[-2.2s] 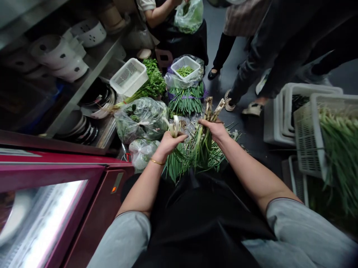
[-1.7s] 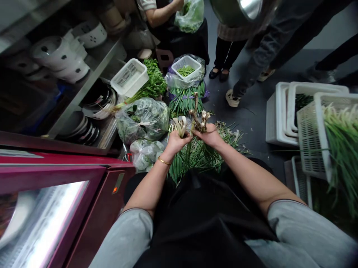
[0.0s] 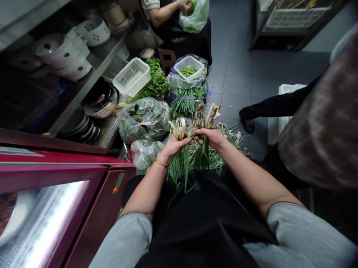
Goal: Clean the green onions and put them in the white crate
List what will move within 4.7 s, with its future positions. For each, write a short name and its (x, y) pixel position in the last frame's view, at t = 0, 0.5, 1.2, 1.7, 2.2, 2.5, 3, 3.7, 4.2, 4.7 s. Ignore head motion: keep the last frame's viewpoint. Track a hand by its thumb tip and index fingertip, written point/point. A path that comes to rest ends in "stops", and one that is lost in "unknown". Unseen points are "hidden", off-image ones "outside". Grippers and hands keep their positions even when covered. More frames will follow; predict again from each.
bunch of peeled green onions: (180, 149) (177, 148) (183, 147) (181, 147) (175, 143) (160, 133) (186, 148) (184, 147) stops
bunch of unpeeled green onions: (205, 139) (228, 132) (209, 138) (215, 137) (230, 134) (221, 134) (205, 139) (212, 136) (220, 133) (221, 135)
left hand: (192, 139)/(190, 139) (184, 138)/(183, 141) (198, 139)/(196, 139) (193, 134)/(191, 137) (183, 131)/(182, 133) (163, 121)/(169, 126) (202, 140)/(200, 136) (199, 137)/(195, 136) (193, 141)/(191, 138) (192, 142)/(190, 139)
right hand: (196, 131)/(195, 132) (226, 106)/(223, 113) (196, 129)/(199, 130) (206, 127)/(206, 127) (231, 109)/(227, 117) (212, 118)/(212, 118) (200, 121)/(196, 124) (200, 126)/(203, 128) (207, 122)/(210, 125) (211, 123)/(209, 121)

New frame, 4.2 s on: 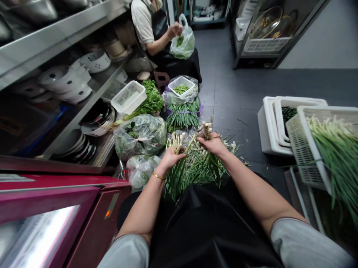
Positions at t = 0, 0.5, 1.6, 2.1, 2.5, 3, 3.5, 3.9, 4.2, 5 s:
bunch of peeled green onions: (177, 161) (176, 164) (177, 161) (186, 165) (172, 158) (173, 160) (165, 161) (176, 165) (176, 164) (171, 161)
bunch of unpeeled green onions: (210, 146) (212, 148) (206, 149) (200, 148) (213, 145) (195, 145) (223, 140) (198, 145) (207, 145) (211, 145)
left hand: (187, 155)/(184, 152) (185, 156)/(183, 153) (185, 150)/(188, 150) (199, 161)/(197, 150) (183, 150)/(178, 149) (186, 153)/(181, 152) (176, 151)/(171, 151) (188, 159)/(188, 159) (188, 153)/(188, 155) (178, 146)/(180, 151)
right hand: (198, 136)/(201, 138) (200, 137)/(199, 135) (202, 129)/(195, 131) (194, 132)/(193, 139) (204, 131)/(204, 134) (187, 145)/(193, 148) (213, 128)/(217, 133) (189, 144)/(188, 142) (195, 135)/(199, 139) (204, 128)/(196, 131)

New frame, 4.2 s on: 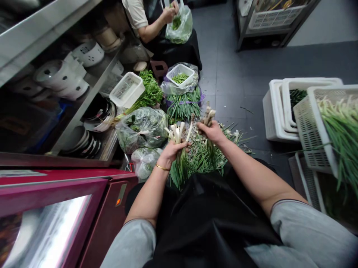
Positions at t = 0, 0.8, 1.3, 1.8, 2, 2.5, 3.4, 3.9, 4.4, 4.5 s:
bunch of peeled green onions: (178, 154) (173, 152) (184, 154) (175, 151) (173, 148) (159, 149) (175, 150) (179, 152) (188, 154) (182, 153)
bunch of unpeeled green onions: (209, 134) (212, 134) (198, 136) (194, 146) (199, 143) (237, 128) (195, 137) (218, 127) (203, 137) (198, 133)
left hand: (190, 143)/(190, 145) (179, 136)/(181, 141) (198, 145)/(196, 136) (187, 139)/(183, 141) (182, 139)/(180, 141) (153, 135)/(152, 138) (184, 140)/(185, 140) (187, 142)/(187, 146) (200, 146)/(197, 136) (196, 143)/(194, 137)
right hand: (195, 124)/(200, 129) (205, 116)/(197, 120) (193, 120)/(184, 123) (185, 146)/(188, 145) (189, 144)/(190, 145) (228, 132)/(230, 131) (184, 133)/(186, 130) (205, 114)/(203, 120) (199, 120)/(194, 123) (193, 121)/(190, 125)

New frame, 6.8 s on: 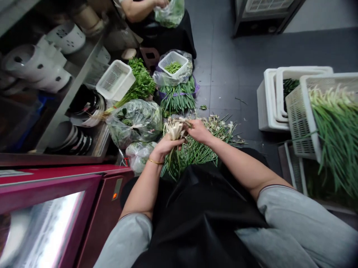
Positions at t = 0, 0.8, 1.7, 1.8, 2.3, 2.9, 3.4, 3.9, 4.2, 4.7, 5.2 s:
bunch of peeled green onions: (175, 146) (189, 151) (181, 138) (175, 144) (169, 150) (181, 146) (177, 150) (186, 145) (183, 144) (180, 145) (174, 151)
bunch of unpeeled green onions: (190, 129) (201, 129) (199, 128) (207, 125) (214, 119) (227, 114) (221, 120) (206, 126) (196, 125) (194, 130) hidden
left hand: (184, 141)/(185, 134) (200, 141)/(195, 129) (193, 136)/(190, 132) (187, 138)/(183, 134) (180, 146)/(178, 142) (193, 135)/(193, 135) (181, 134)/(179, 141) (200, 137)/(194, 128) (194, 134)/(190, 128) (192, 138)/(192, 134) (183, 145)/(184, 142)
right hand: (182, 121)/(186, 126) (198, 112)/(193, 113) (187, 133)/(197, 133) (197, 129)/(204, 131) (203, 117)/(203, 116) (211, 100)/(212, 104) (208, 97)/(209, 109) (204, 103)/(198, 112) (194, 122)/(196, 123) (193, 135)/(193, 131) (216, 107)/(221, 106)

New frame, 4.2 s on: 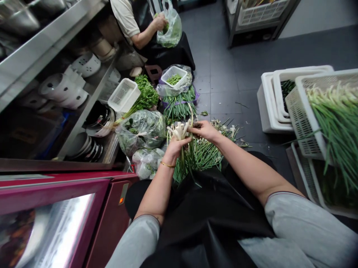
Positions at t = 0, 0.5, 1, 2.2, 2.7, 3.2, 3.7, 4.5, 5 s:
bunch of peeled green onions: (181, 147) (177, 148) (173, 154) (156, 154) (161, 163) (142, 151) (141, 146) (178, 151) (181, 147)
bunch of unpeeled green onions: hidden hidden hidden hidden hidden (178, 136) (178, 137) (191, 138) (197, 138)
left hand: (191, 138)/(187, 133) (188, 141)/(189, 138) (180, 148)/(182, 145) (158, 144)/(162, 145) (162, 145)/(160, 144) (142, 140)/(142, 145) (142, 141)/(142, 144) (189, 139)/(185, 134) (191, 135)/(187, 130)
right hand: (189, 127)/(192, 127) (188, 138)/(189, 135) (210, 112)/(214, 111) (181, 122)/(183, 111) (126, 139)/(125, 133) (175, 133)/(177, 134) (173, 134)/(174, 134) (184, 126)/(184, 126) (190, 126)/(190, 125)

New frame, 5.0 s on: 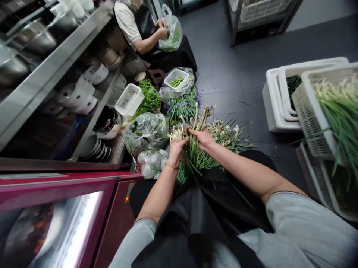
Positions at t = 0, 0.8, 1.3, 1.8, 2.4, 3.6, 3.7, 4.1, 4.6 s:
bunch of peeled green onions: (180, 147) (169, 147) (168, 148) (160, 148) (173, 149) (167, 147) (163, 147) (176, 144) (180, 148)
bunch of unpeeled green onions: (195, 138) (190, 139) (187, 139) (195, 137) (192, 138) (208, 133) (219, 131) (207, 135) (199, 134)
left hand: (189, 135)/(185, 131) (171, 131)/(172, 129) (174, 132)/(172, 131) (158, 132)/(158, 140) (180, 137)/(177, 137) (166, 131)/(164, 133) (157, 131)/(155, 133) (181, 130)/(179, 128) (190, 138)/(187, 136)
right hand: (188, 127)/(188, 126) (176, 140)/(178, 138) (180, 144)/(185, 144) (183, 131)/(182, 134) (182, 139)/(188, 140) (194, 138)/(197, 136) (207, 134)/(208, 133) (193, 130)/(195, 132) (185, 134)/(192, 136)

